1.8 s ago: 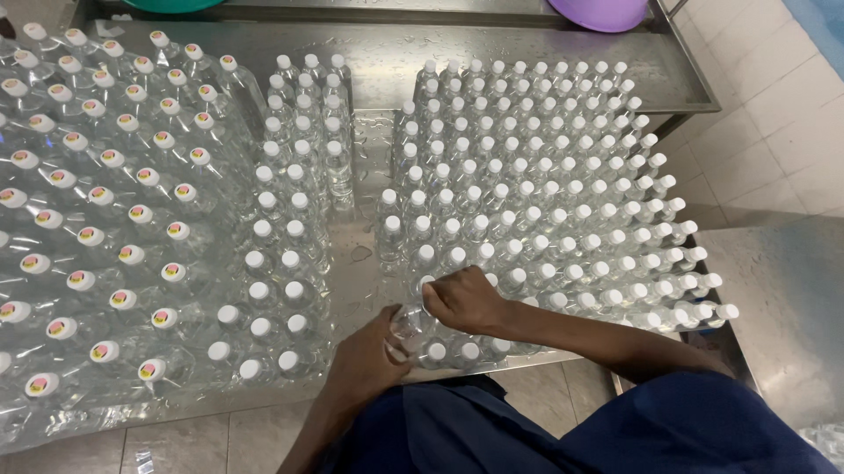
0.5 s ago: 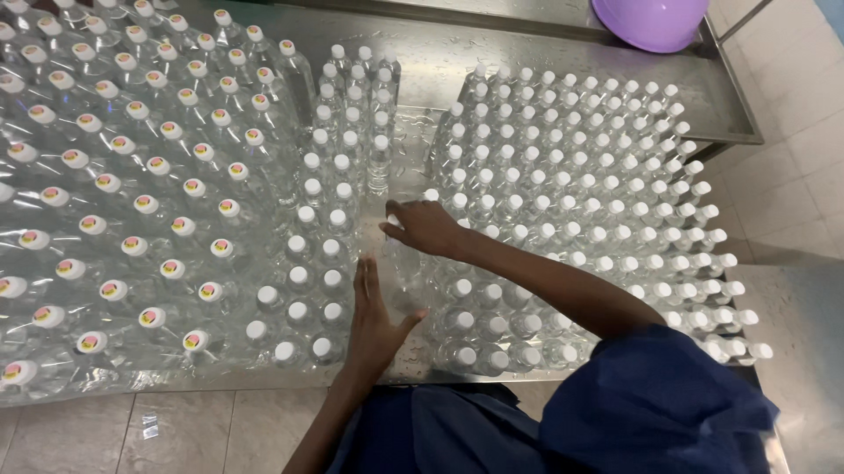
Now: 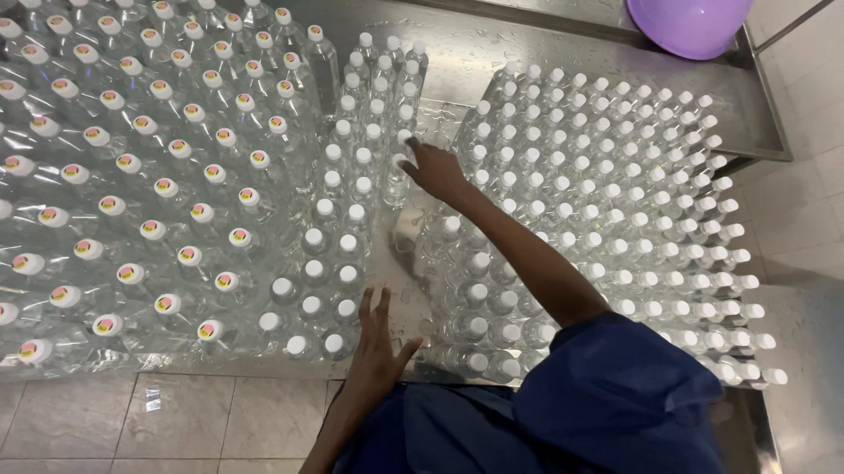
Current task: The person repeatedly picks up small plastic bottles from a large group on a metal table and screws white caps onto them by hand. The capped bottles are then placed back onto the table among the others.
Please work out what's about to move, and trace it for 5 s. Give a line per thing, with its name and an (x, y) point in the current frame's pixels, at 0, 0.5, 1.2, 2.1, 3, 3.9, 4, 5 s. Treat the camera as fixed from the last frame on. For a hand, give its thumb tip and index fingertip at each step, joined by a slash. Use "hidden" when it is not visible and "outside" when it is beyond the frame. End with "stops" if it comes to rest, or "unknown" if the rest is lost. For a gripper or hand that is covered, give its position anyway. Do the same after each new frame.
small clear bottle with white cap: (439, 212) (426, 220) (448, 326) (433, 339) (428, 306) (389, 210) stops
small clear bottle with white cap: (443, 241) (443, 241) (443, 241) (443, 241) (443, 241) (443, 241) (443, 241) (421, 292)
left hand: (424, 338)/(388, 286) (427, 325)/(396, 279) (449, 346)/(441, 293) (439, 374)/(435, 324) (437, 321)/(410, 278) (409, 347)/(385, 300) (409, 349)/(384, 303) (444, 333)/(390, 277)
right hand: (401, 164)/(410, 147) (417, 212)/(420, 198) (467, 299)/(506, 318) (452, 302)/(479, 316) (431, 277)/(442, 283) (403, 218)/(417, 180) (399, 218)/(411, 190) (432, 289)/(428, 266)

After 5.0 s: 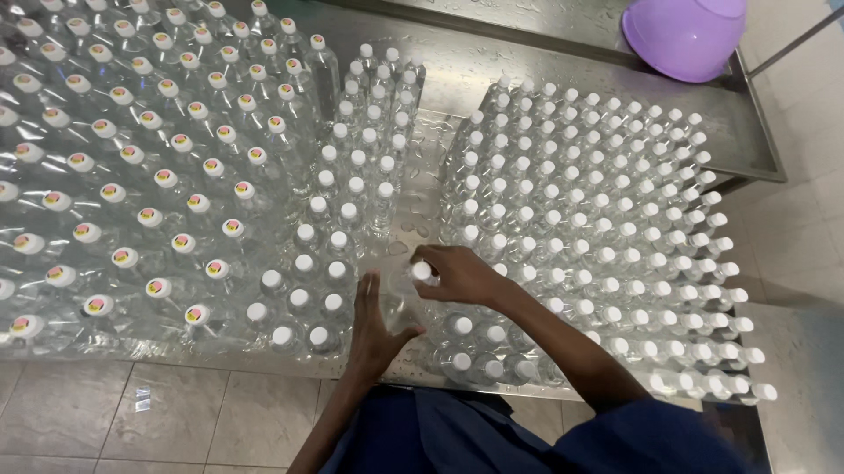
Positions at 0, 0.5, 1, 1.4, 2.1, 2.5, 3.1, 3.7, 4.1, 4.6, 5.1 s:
small clear bottle with white cap: (406, 288) (430, 367) (440, 423) (383, 397) (382, 348) (378, 281) (374, 234) stops
small clear bottle with white cap: (460, 277) (460, 277) (460, 277) (460, 277) (460, 277) (460, 277) (461, 270) (406, 333) (404, 359) (424, 382) (417, 419)
left hand: (427, 330)/(377, 274) (438, 383)/(423, 333) (447, 454)/(444, 387) (389, 436)/(389, 374) (383, 360)/(395, 312) (396, 350)/(348, 282) (387, 365)/(361, 313) (429, 362)/(396, 302) (403, 382)/(402, 328) (418, 409)/(420, 355) (413, 448)/(416, 396)
right hand: (417, 286)/(414, 264) (461, 361)/(456, 336) (471, 414)/(482, 382) (410, 367)/(425, 359) (426, 312)/(432, 308) (380, 261)/(390, 250) (455, 264)/(466, 248) (413, 338)/(409, 311) (433, 350)/(443, 337) (443, 372)/(456, 361) (447, 408)/(456, 389)

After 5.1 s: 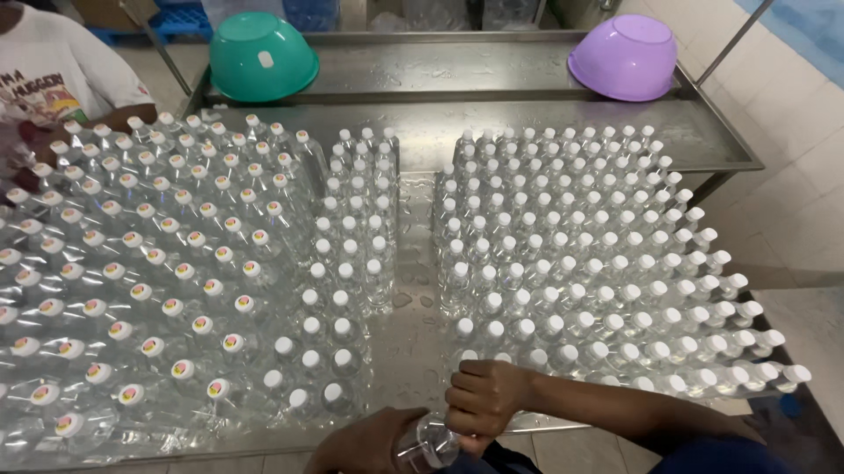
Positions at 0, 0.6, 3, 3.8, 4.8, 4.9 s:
small clear bottle with white cap: (429, 444) (429, 389) (372, 316) stops
small clear bottle with white cap: (455, 291) (455, 291) (452, 290) (411, 397) (433, 423) (425, 453)
left hand: outside/(430, 427) (424, 424)/(416, 383) outside (427, 422)/(417, 370) (441, 463)/(441, 409) outside/(449, 436)
right hand: (454, 426)/(462, 408) (433, 343)/(467, 365) (452, 285)/(454, 271) (432, 397)/(433, 365) (455, 418)/(460, 387) (465, 452)/(470, 412)

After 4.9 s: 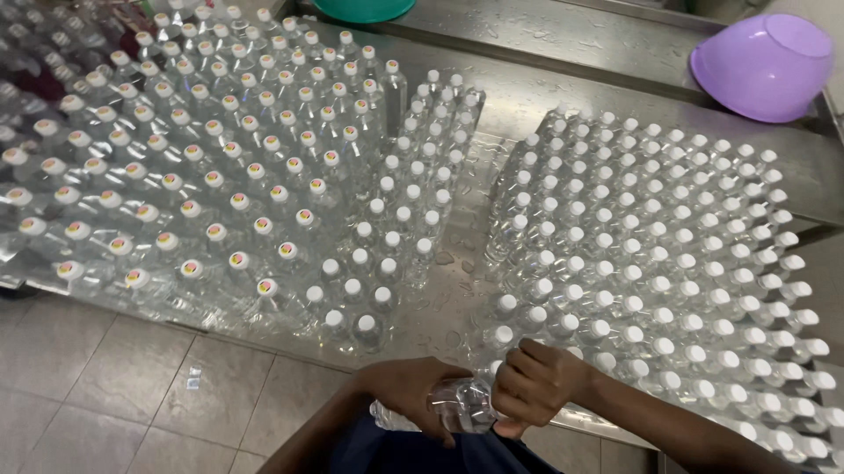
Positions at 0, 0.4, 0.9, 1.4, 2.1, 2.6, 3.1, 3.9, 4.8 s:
small clear bottle with white cap: (448, 404) (436, 347) (452, 341) (415, 300) stops
small clear bottle with white cap: (489, 373) (489, 373) (489, 373) (489, 373) (489, 373) (489, 373) (473, 369) (432, 362) (448, 423)
left hand: (451, 439)/(474, 397) (454, 363)/(442, 315) (474, 358)/(454, 313) (442, 369)/(424, 332) (457, 377)/(448, 343) (452, 380)/(444, 343) (451, 405)/(451, 351) (446, 369)/(434, 356) (462, 455)/(451, 391)
right hand: (496, 417)/(506, 383) (480, 296)/(504, 318) (463, 310)/(462, 308) (415, 279)/(424, 273) (658, 352)/(633, 345) (522, 366)/(528, 330) (473, 374)/(483, 362) (550, 388)/(554, 379) (477, 439)/(481, 398)

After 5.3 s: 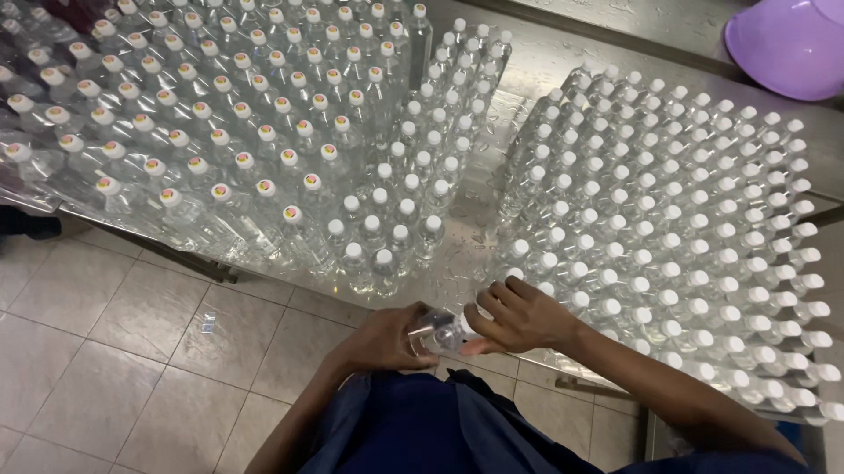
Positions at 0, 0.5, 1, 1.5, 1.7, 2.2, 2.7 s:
small clear bottle with white cap: (438, 334) (428, 313) (440, 302) (445, 315) (429, 359) (435, 356) (452, 322)
left hand: (441, 364)/(436, 316) (431, 346)/(428, 303) (445, 336)/(440, 293) (443, 343)/(436, 306) (432, 393)/(441, 352) (436, 390)/(453, 354) (451, 336)/(449, 300)
right hand: (462, 354)/(475, 310) (448, 323)/(452, 283) (474, 303)/(468, 265) (473, 298)/(462, 277) (478, 343)/(463, 335) (485, 339)/(467, 315) (493, 286)/(480, 297)

